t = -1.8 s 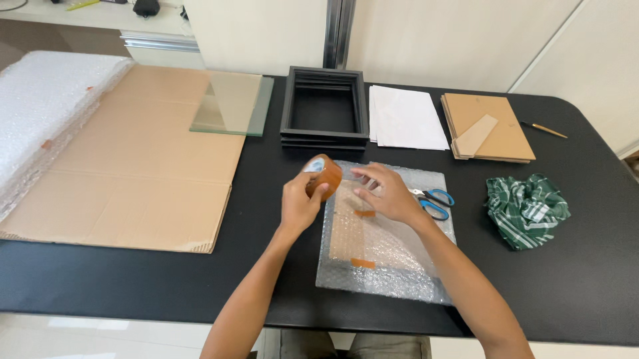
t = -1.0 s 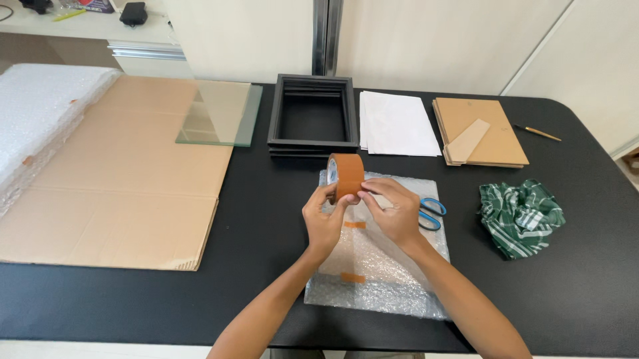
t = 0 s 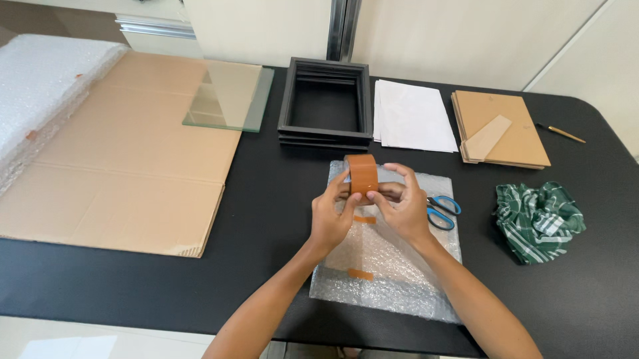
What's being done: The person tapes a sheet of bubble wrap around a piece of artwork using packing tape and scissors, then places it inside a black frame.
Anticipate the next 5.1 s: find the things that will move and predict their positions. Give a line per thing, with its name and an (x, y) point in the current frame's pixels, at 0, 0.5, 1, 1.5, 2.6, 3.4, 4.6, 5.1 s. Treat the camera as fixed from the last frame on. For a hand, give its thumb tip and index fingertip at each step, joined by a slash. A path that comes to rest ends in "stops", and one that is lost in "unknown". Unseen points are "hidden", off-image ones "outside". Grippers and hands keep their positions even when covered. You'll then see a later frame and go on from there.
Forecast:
brown packing tape roll: (361, 177) (356, 183) (353, 185) (352, 187) (358, 189) (361, 197) (361, 207) (360, 211)
left hand: (359, 195)/(349, 169) (361, 199)/(351, 174) (360, 202)/(348, 178) (361, 204)/(348, 180) (358, 202)/(347, 181) (363, 204)/(352, 179) (361, 197)/(359, 194) (359, 197)/(366, 183)
right hand: (369, 194)/(380, 171) (368, 197)/(374, 185) (368, 201)/(368, 199) (370, 200)/(372, 189) (378, 195)/(380, 194) (374, 193)/(372, 192) stops

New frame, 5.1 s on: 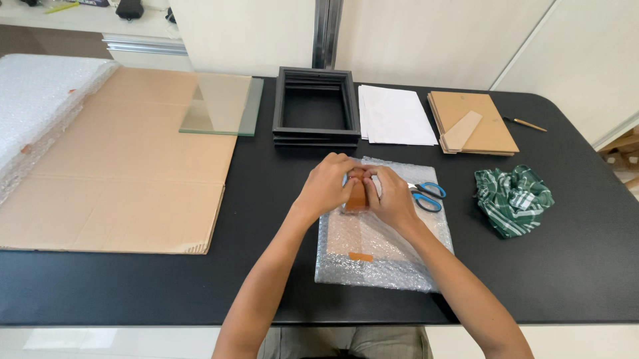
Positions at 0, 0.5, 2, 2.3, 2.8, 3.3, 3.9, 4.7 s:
blue-handled scissors: (422, 193) (422, 193) (411, 189) (411, 195) (400, 187) (430, 194) (446, 207) (398, 184)
left hand: (355, 181)/(360, 168) (355, 174)/(356, 170) (357, 188)/(356, 167) (358, 195)/(358, 171) (357, 195)/(358, 170) (360, 194)/(359, 169) (358, 198)/(359, 172) (361, 206)/(358, 174)
right hand: (364, 178)/(365, 177) (363, 173)/(363, 173) (433, 190)/(420, 183) (439, 201)/(428, 193) (431, 206)/(396, 184) (442, 210)/(425, 179) (458, 218)/(455, 207) (401, 192)/(396, 177)

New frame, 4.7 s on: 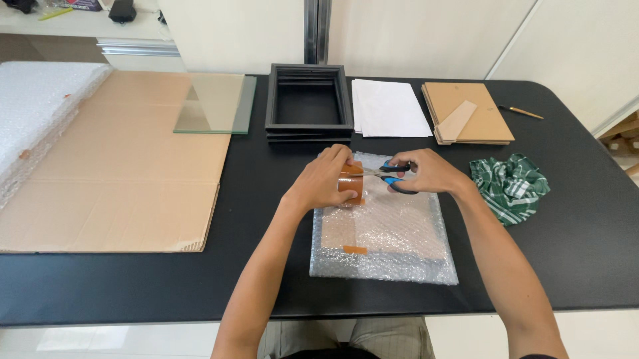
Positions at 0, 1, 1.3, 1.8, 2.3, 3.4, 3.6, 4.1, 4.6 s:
brown packing tape roll: (350, 183) (349, 185) (350, 185) (349, 184) (329, 172) (284, 176) stops
blue-handled scissors: (387, 176) (408, 175) (408, 189) (415, 188) (415, 188) (402, 185) (413, 184) (456, 184) (452, 176)
short strip of brown tape: hidden (353, 154) (357, 162) (369, 151) (340, 151) (412, 165) (427, 168) (463, 176) (404, 162)
left hand: (354, 198)/(349, 167) (354, 202)/(350, 156) (355, 203)/(351, 163) (354, 205)/(344, 145) (325, 180)/(311, 155) (369, 206)/(372, 189) (367, 208)/(367, 192) (365, 208)/(366, 191) (359, 189)/(357, 183)
right hand: (393, 184)/(388, 169) (414, 184)/(415, 170) (414, 198)/(418, 179) (376, 155)/(376, 151) (335, 171)/(353, 149) (400, 194)/(411, 166) (406, 200)/(417, 172) (444, 195)/(465, 176) (415, 160)/(415, 157)

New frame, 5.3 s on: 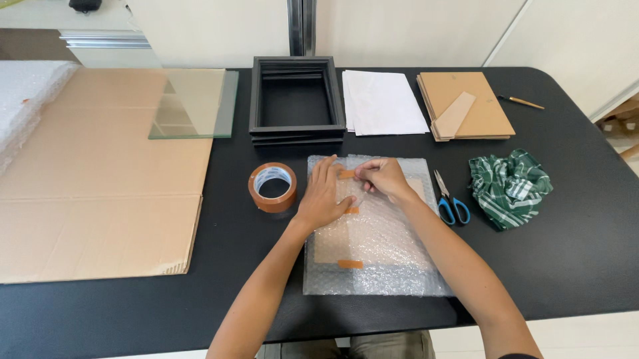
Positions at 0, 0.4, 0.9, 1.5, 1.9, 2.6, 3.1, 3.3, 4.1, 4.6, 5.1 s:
bubble-wrapped framed artwork: (374, 224) (374, 224) (374, 224) (374, 224) (378, 224) (377, 219) (384, 206) (392, 203) (397, 171) (395, 208) (381, 219)
short strip of brown tape: (347, 175) (349, 175) (350, 175) (350, 175) (349, 175) (349, 175) (360, 154) (367, 147) (374, 120) hidden hidden
left hand: (354, 200)/(343, 172) (354, 200)/(350, 176) (353, 200)/(347, 176) (352, 196)/(346, 174) (331, 199)/(314, 185) (329, 199)/(320, 181) (314, 200)/(304, 164) (327, 189)/(322, 168) (326, 182)/(320, 157) (323, 200)/(324, 201) (321, 213)/(316, 220)
right hand: (357, 173)/(355, 169) (354, 176)/(352, 171) (356, 175)/(358, 173) (380, 186)/(374, 178) (433, 197)/(437, 202) (422, 196)/(432, 196) (437, 190)/(446, 178) (447, 183)/(452, 175) (462, 190)/(465, 162) (458, 202)/(454, 194) (449, 211)/(440, 215)

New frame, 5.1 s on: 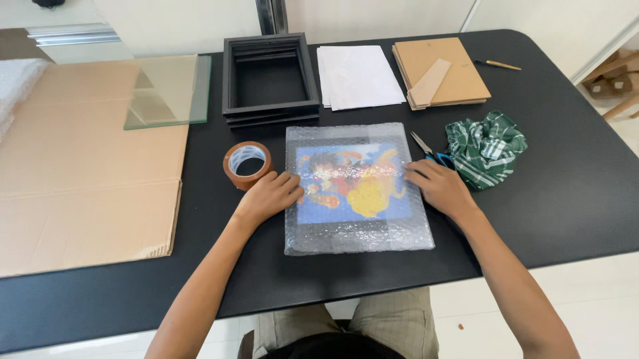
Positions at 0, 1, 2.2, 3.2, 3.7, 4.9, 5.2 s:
left hand: (295, 184)/(290, 191) (280, 229)/(288, 207) (302, 244)/(296, 227) (290, 184)/(296, 183) (285, 185)/(298, 180) (280, 232)/(287, 229) (380, 256)/(377, 236)
right hand: (418, 172)/(411, 178) (421, 229)/(415, 198) (400, 237)/(388, 231) (422, 180)/(405, 172) (423, 184)/(415, 172) (427, 239)/(412, 230) (414, 243)/(411, 235)

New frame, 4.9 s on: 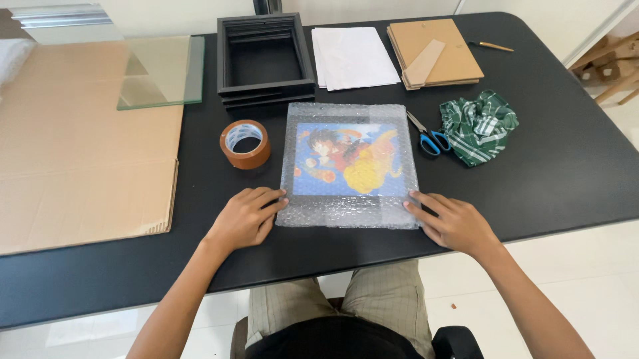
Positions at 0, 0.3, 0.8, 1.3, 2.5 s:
left hand: (277, 211)/(283, 209) (376, 233)/(373, 214) (402, 210)/(400, 201) (384, 209)/(388, 189) (292, 204)/(291, 203)
right hand: (422, 217)/(407, 209) (409, 221)/(406, 213) (408, 220)/(416, 200) (412, 207)/(408, 201) (399, 207)/(403, 207)

